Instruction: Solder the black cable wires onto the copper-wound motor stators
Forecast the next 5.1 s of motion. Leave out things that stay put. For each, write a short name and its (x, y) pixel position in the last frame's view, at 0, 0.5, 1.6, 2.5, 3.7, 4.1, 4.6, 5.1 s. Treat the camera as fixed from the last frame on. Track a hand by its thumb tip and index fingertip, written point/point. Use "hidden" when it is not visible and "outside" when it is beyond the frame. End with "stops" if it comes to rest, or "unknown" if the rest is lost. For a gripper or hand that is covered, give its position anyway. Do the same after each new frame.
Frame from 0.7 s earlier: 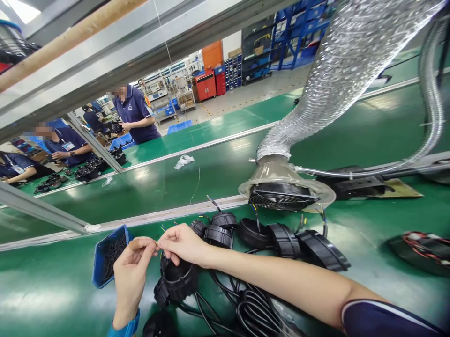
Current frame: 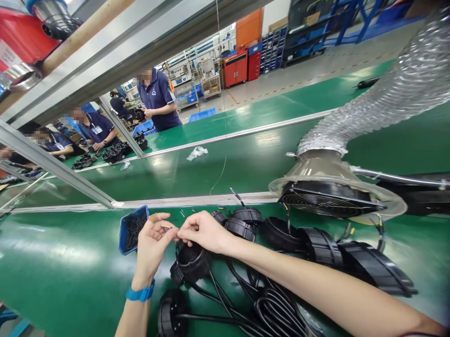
bundle of black cables with round end caps: (246, 276) (234, 290) (241, 273) (238, 271) (233, 276) stops
left hand: (175, 227)/(167, 215) (172, 227)/(172, 234) (143, 223)/(145, 224) (137, 222)/(141, 221) (155, 224)/(146, 212) (157, 225)/(148, 213) (155, 225)/(146, 213) (159, 226)/(150, 214)
right hand: (173, 235)/(181, 240) (205, 208)/(215, 213) outside/(164, 336) (181, 216)/(179, 221) (176, 226)/(169, 229) (176, 227)/(169, 232) stops

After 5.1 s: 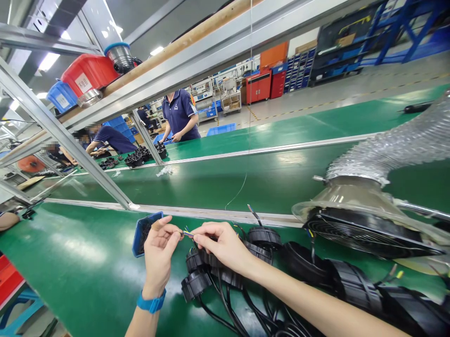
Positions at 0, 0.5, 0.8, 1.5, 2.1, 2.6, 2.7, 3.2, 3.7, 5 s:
bundle of black cables with round end caps: (250, 295) (248, 293) (247, 293) (248, 294) (248, 295) (252, 300) (256, 305) (262, 303) (258, 297) (250, 295)
left hand: (178, 232)/(169, 218) (185, 235)/(177, 223) (175, 230)/(168, 219) (176, 230)/(168, 222) (177, 232)/(169, 222) (179, 235)/(173, 222) (182, 237)/(174, 223) (186, 234)/(174, 224) (192, 239)/(181, 222) (186, 235)/(181, 220)
right hand: (193, 236)/(186, 240) (190, 235)/(188, 238) (190, 236)/(189, 240) (192, 238)/(189, 243) (192, 239)/(188, 244) (193, 238)/(189, 244) (193, 239)/(189, 245) (190, 244)/(189, 236) (191, 244)/(195, 245) (192, 240)/(196, 248)

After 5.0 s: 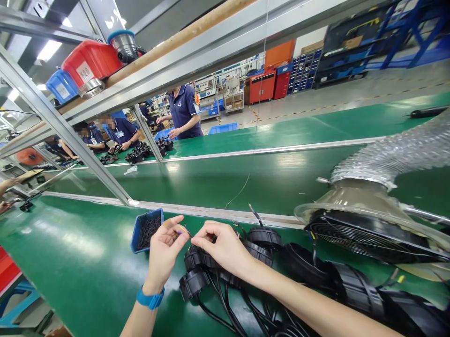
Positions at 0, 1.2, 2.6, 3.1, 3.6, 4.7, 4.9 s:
bundle of black cables with round end caps: (250, 295) (241, 280) (285, 319) (285, 319) outside outside outside
small blue bin of black sleeves: (147, 230) (138, 232) outside outside hidden hidden hidden
left hand: (187, 233)/(181, 217) (153, 237)/(138, 227) outside outside unknown

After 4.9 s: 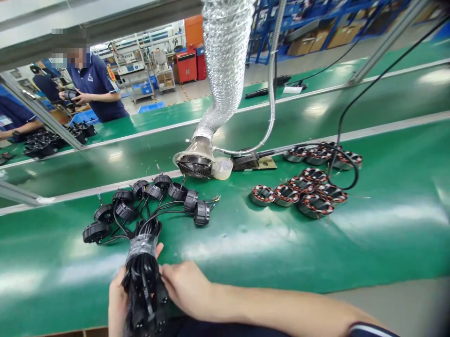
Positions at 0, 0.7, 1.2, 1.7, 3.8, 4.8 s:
bundle of black cables with round end caps: (144, 236) (147, 242) (145, 248) (158, 241) (159, 244) (163, 249)
clear plastic wrap: (143, 248) (161, 263) (148, 268) (134, 297) (240, 227) (242, 226)
left hand: (132, 264)/(147, 253) (201, 288)/(208, 270) (150, 269)/(131, 255) (120, 283)/(113, 268) (203, 291)/(183, 257) (178, 271)/(143, 251)
right hand: (168, 280)/(168, 286) (186, 255)/(181, 265) (189, 303)/(172, 293) outside (243, 233)/(236, 222) (241, 232)/(233, 229)

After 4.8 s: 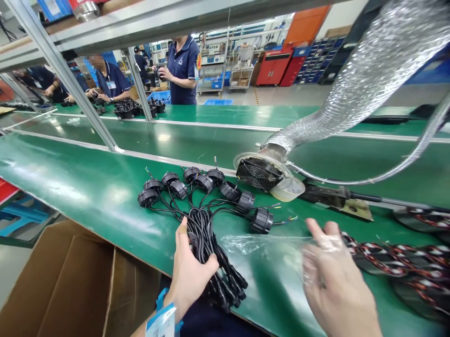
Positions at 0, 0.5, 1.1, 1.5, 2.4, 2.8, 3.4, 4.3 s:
bundle of black cables with round end caps: (200, 227) (199, 229) (208, 222) (207, 224) (210, 221) (186, 214) (117, 189) (100, 197)
clear plastic wrap: (316, 253) (368, 268) (249, 265) (233, 258) (257, 257) (211, 229) (128, 206) (134, 231)
left hand: (210, 253)/(184, 219) (190, 250)/(180, 218) (225, 258)/(218, 225) (220, 260)/(222, 256) (217, 262)/(218, 231) (187, 253)/(194, 228) (111, 206)/(117, 192) (127, 238)/(136, 216)
right hand: (308, 258)/(297, 250) (348, 263)/(330, 254) (253, 271)/(241, 266) (228, 264)/(224, 260) (253, 267)/(243, 250) (189, 228)/(190, 231) (109, 198)/(112, 197) (120, 241)/(129, 247)

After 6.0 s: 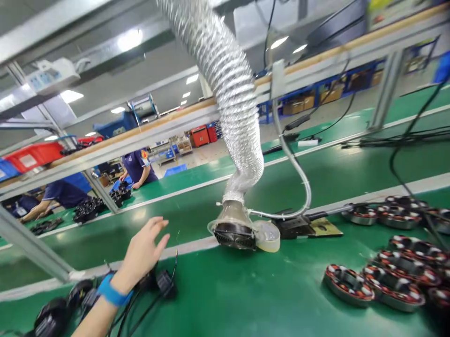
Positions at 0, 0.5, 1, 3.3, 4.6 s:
thin silver solder wire: (176, 239) (155, 159) (200, 225) (222, 294) (214, 283)
soldering iron with black cord: (316, 216) (316, 216) (316, 216) (324, 215) (342, 301)
left hand: (166, 231)/(168, 222) (170, 175)/(176, 178) (244, 283)/(250, 286) (275, 320)/(275, 316) (280, 325)/(282, 332)

